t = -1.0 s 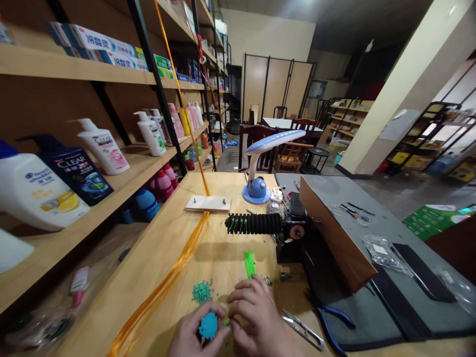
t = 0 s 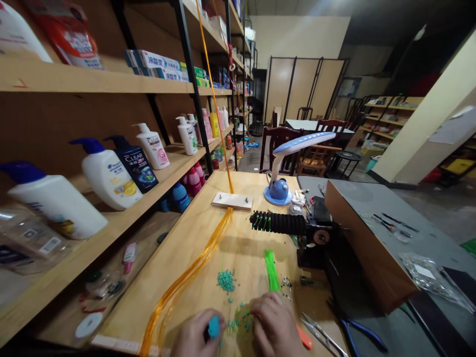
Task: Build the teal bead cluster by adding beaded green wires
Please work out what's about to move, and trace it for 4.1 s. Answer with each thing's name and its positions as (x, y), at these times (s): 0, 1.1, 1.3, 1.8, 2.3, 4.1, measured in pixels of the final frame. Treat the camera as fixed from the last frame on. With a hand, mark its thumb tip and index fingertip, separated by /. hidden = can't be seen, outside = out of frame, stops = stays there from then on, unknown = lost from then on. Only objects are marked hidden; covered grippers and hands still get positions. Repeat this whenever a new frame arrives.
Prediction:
teal bead cluster: (213, 327) (199, 286) (207, 303) (213, 312) (213, 313) (225, 321)
thin green wire: (242, 317) (236, 322) (231, 317) (235, 315) (235, 316) (247, 300)
left hand: (224, 322)/(224, 331) (214, 285)/(212, 297) (220, 303)/(220, 311) (229, 312)/(228, 309) (232, 317)/(227, 314) (238, 333)/(234, 333)
right hand: (259, 316)/(250, 317) (241, 316)/(237, 318) (225, 298)/(223, 306) (233, 291)/(239, 304) (228, 295)/(237, 308) (253, 273)/(250, 280)

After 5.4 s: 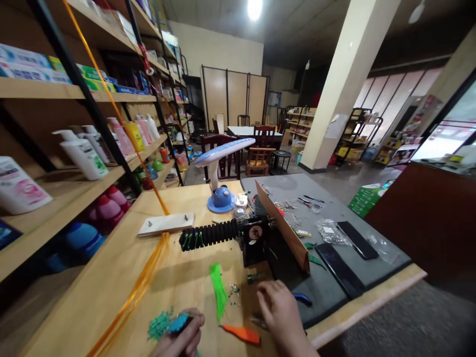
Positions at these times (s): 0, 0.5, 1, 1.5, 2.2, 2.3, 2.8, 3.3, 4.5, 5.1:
teal bead cluster: hidden (211, 281) (229, 273) (232, 273) (231, 272) (231, 272) (230, 272) (230, 272) hidden (232, 273)
green lighter: (257, 278) (253, 269) (250, 275) (247, 281) stops
right hand: (260, 293)/(253, 294) (253, 275)/(247, 271) unknown

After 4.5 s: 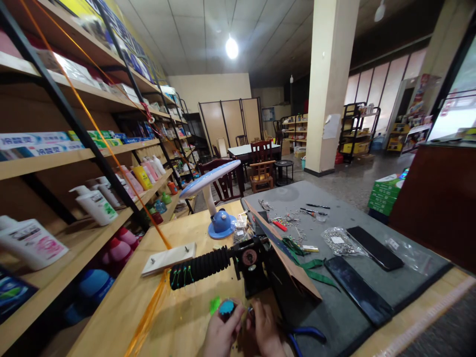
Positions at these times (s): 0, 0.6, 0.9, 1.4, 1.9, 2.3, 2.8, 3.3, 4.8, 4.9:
teal bead cluster: hidden (226, 309) (227, 309) (216, 323) (208, 334) (205, 337) outside outside outside outside
right hand: (248, 310)/(246, 306) (248, 308)/(246, 309) (248, 303)/(246, 311) (251, 300)/(250, 305) (255, 302)/(257, 300) (255, 304)/(257, 299) (230, 335)/(223, 326) outside outside outside

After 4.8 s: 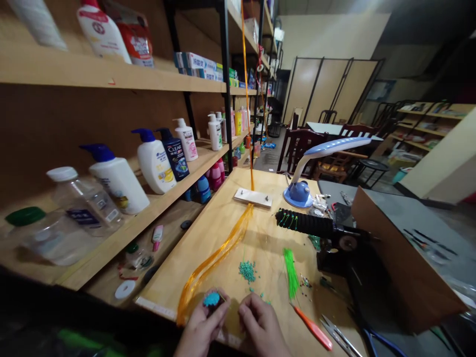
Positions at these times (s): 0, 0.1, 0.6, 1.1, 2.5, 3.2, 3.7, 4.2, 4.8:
teal bead cluster: (212, 298) (221, 293) (236, 287) (236, 286) (236, 285) (230, 283) stops
thin green wire: (239, 319) (245, 314) (251, 302) (251, 299) (250, 298) (246, 298) stops
left hand: (228, 303)/(227, 299) (237, 296)/(235, 292) (251, 290)/(249, 287) (252, 288)/(249, 287) (254, 288)/(248, 289) (245, 287)/(243, 284) stops
right hand: (237, 303)/(240, 319) (243, 301)/(246, 315) (251, 299)/(250, 315) (247, 298)/(249, 313) (245, 298)/(248, 312) (244, 291)/(247, 307) stops

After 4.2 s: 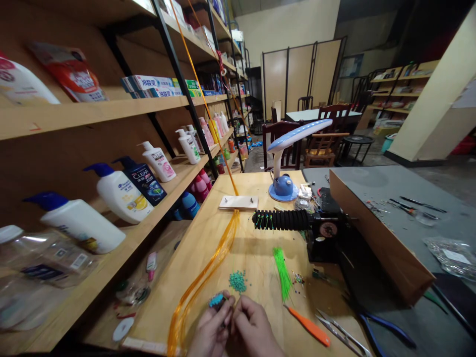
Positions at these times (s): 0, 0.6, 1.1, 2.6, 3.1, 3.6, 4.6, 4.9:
teal bead cluster: (216, 299) (216, 299) (216, 300) hidden (205, 287) (207, 280) (209, 274) (210, 275)
thin green wire: (234, 309) (234, 309) (234, 310) (231, 310) (223, 299) (222, 291) (226, 287) (228, 272)
right hand: (228, 308)/(232, 322) (228, 308)/(233, 322) (229, 311)/(234, 322) (227, 304)/(234, 311) (223, 298)/(226, 304) (223, 292)/(221, 292) (222, 282)/(226, 284) (222, 277)/(229, 284)

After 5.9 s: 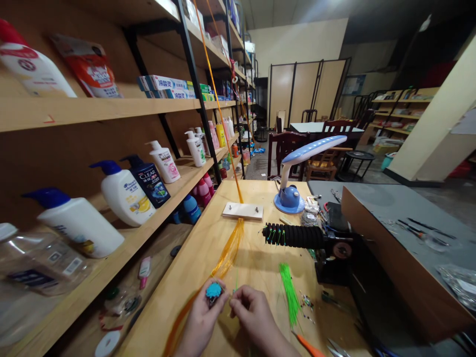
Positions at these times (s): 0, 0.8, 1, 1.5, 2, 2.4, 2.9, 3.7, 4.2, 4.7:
teal bead cluster: (213, 291) (218, 287) (221, 285) (228, 279) (231, 279) (236, 281) (236, 279) (254, 304) (268, 309) (270, 316)
thin green wire: (236, 288) (234, 292) (235, 294) (242, 292) (243, 291) (253, 282) (247, 293) (255, 281) (277, 303) (282, 316)
left hand: (231, 291)/(227, 290) (234, 286)/(229, 288) (237, 285)/(232, 288) (242, 281)/(239, 282) (246, 280)/(241, 279) (250, 284)/(246, 284) (250, 281)/(245, 283) (259, 311)/(259, 313) (282, 306)/(277, 303) (290, 318)/(283, 320)
right hand: (229, 302)/(232, 309) (233, 300)/(236, 305) (236, 301)/(235, 300) (244, 292)/(242, 298) (247, 292)/(243, 296) (255, 280)/(251, 279) (251, 294)/(246, 296) (253, 269)/(255, 278) (280, 295)/(274, 296) (289, 319)/(282, 294)

